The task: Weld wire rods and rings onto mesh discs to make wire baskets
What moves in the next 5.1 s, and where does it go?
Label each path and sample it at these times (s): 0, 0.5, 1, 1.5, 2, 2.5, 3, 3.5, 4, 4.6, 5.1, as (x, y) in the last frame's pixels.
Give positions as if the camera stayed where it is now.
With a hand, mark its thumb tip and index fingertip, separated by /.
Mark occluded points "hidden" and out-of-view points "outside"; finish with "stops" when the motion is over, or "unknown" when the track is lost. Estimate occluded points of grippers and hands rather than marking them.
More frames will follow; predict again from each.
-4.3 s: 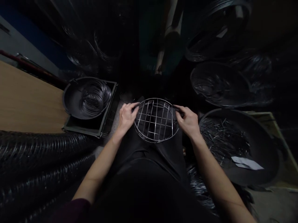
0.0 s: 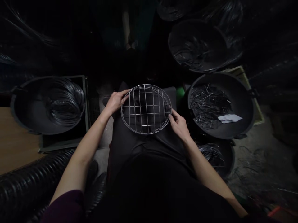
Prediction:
round wire mesh basket: (146, 109) (152, 105) (149, 110) (147, 107) (148, 106) (151, 104) (139, 107) (139, 93) (137, 106) (143, 104) (136, 84)
large wire ring: (146, 110) (151, 108) (147, 113) (147, 109) (148, 109) (151, 106) (142, 109) hidden hidden hidden hidden
short wire rod: hidden hidden hidden hidden hidden hidden hidden (209, 100) (213, 102) (153, 113) (135, 91)
left hand: (130, 95)/(133, 89) (132, 95)/(134, 90) (126, 93)/(129, 89) (134, 94)/(136, 88) (134, 94)/(136, 89) (134, 94)/(135, 88) (141, 88)/(143, 81) (132, 109)/(128, 80) (133, 119)/(123, 99) (139, 116)/(129, 95) (128, 99)/(125, 75)
right hand: (168, 113)/(166, 106) (165, 127)/(167, 119) (158, 130)/(166, 117) (171, 113)/(174, 103) (168, 120)/(168, 113) (147, 131)/(168, 115) (207, 101)/(207, 100) (208, 99)/(208, 99) (210, 98)/(209, 100) (153, 116)/(153, 114) (141, 96)/(134, 93)

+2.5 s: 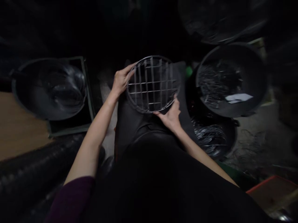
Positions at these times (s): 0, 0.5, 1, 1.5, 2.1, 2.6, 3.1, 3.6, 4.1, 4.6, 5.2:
round wire mesh basket: (153, 84) (153, 82) (153, 67) (142, 87) (146, 82) (135, 52) (133, 23) (130, 14) (134, 22) (129, 16) (125, 6)
large wire ring: (153, 86) (144, 88) hidden hidden hidden hidden hidden hidden hidden hidden hidden
short wire rod: hidden hidden (213, 80) (218, 79) (155, 92) (136, 67) (135, 40) (132, 28) hidden hidden hidden
left hand: (135, 72)/(135, 67) (143, 63)/(145, 56) (133, 89)/(129, 50) (135, 102)/(123, 80) (141, 97)/(130, 74) (129, 78)/(125, 48) (128, 60)/(121, 19) (127, 49)/(118, 6) (126, 47)/(116, 9) (124, 34)/outside (120, 20)/outside
right hand: (150, 113)/(171, 95) (210, 81)/(210, 80) (211, 79)/(212, 79) (216, 74)/(214, 78) (156, 94)/(156, 93) (143, 73)/(135, 70) (143, 48)/(133, 44) (139, 37)/(129, 34) (149, 24)/(149, 25) (142, 9)/(147, 17) outside

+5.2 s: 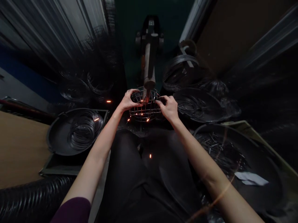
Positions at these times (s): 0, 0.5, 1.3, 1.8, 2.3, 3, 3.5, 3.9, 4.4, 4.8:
round wire mesh basket: (145, 105) (142, 105) (148, 115) (148, 112) (147, 113) (146, 104) (146, 102) (143, 99) (144, 104) (144, 120)
short wire rod: hidden hidden hidden hidden hidden hidden hidden hidden (205, 144) (179, 139)
left hand: (142, 106)/(138, 91) (132, 113)/(119, 99) (143, 122)/(143, 109) (143, 118)/(143, 104) (145, 114)/(142, 101) (144, 104)/(140, 88) (137, 114)/(127, 95) (134, 116)/(127, 94) (134, 116)/(122, 97) (141, 126)/(135, 108)
right hand: (158, 100)/(159, 100) (175, 149)/(173, 149) (150, 121)/(146, 117) (150, 116)/(148, 113) (152, 111)/(152, 110) (157, 101)/(158, 99) (195, 148)/(198, 149) (210, 151)/(212, 147) (203, 141)/(204, 143) (174, 138)/(176, 136)

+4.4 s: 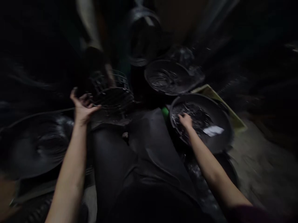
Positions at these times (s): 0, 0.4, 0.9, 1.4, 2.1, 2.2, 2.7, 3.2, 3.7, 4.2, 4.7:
round wire mesh basket: (111, 92) (112, 111) (117, 108) (115, 101) (113, 98) (113, 98) (110, 92) (110, 93) (105, 110) (117, 104) (115, 100)
short wire rod: (180, 116) (155, 120) (118, 110) (115, 102) hidden hidden hidden hidden hidden hidden hidden
left hand: (102, 109)/(77, 89) (112, 119)/(95, 100) (114, 118)/(109, 101) (113, 110)/(106, 93) (111, 101)/(102, 85) (110, 100)/(102, 84) (106, 99)/(88, 73) (105, 110)/(83, 89) (102, 120)/(89, 99) (111, 114)/(107, 97) (109, 109)/(105, 92)
right hand: (178, 114)/(179, 115) (150, 120)/(153, 118) (121, 116)/(116, 111) (119, 105)/(115, 102) (120, 93)/(121, 93) (119, 91)/(119, 92) (139, 88)/(138, 96) (151, 129)/(151, 130) (105, 115)/(109, 114) (121, 109)/(116, 105) (119, 104)/(114, 100)

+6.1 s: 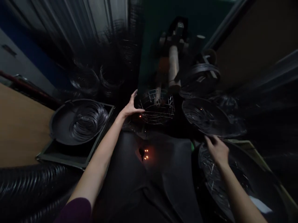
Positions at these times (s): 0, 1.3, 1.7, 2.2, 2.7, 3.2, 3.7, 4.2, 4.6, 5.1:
round wire mesh basket: (156, 107) (155, 103) (154, 118) (157, 122) (159, 116) (158, 114) (157, 110) (156, 106) (152, 114) (158, 118)
short wire rod: hidden hidden (215, 150) (158, 122) (159, 116) (161, 111) hidden hidden hidden hidden
left hand: (146, 111)/(138, 89) (141, 115)/(135, 92) (147, 125)/(142, 103) (151, 128)/(154, 114) (153, 121)/(156, 107) (154, 117)/(156, 103) (155, 109)/(155, 97) (149, 113)/(144, 91) (145, 120)/(139, 97) (152, 124)/(154, 110)
right hand: (203, 135)/(202, 135) (209, 165)/(208, 162) (209, 151)/(210, 146) (159, 129)/(157, 122) (161, 120)/(158, 116) (163, 117)/(159, 112) (167, 108)/(166, 107) (197, 105)/(183, 112) (166, 138)/(161, 131) (159, 124)/(157, 117)

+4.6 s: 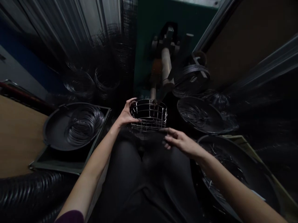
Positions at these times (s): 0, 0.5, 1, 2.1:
round wire mesh basket: (149, 115) (155, 119) (155, 120) (154, 112)
left hand: (142, 121)/(136, 99) (149, 125)/(151, 111) (151, 126)/(152, 112) (151, 112)/(151, 99)
right hand: (163, 138)/(158, 131) (156, 125)/(154, 118) (159, 125)/(154, 120) (162, 109)/(161, 108)

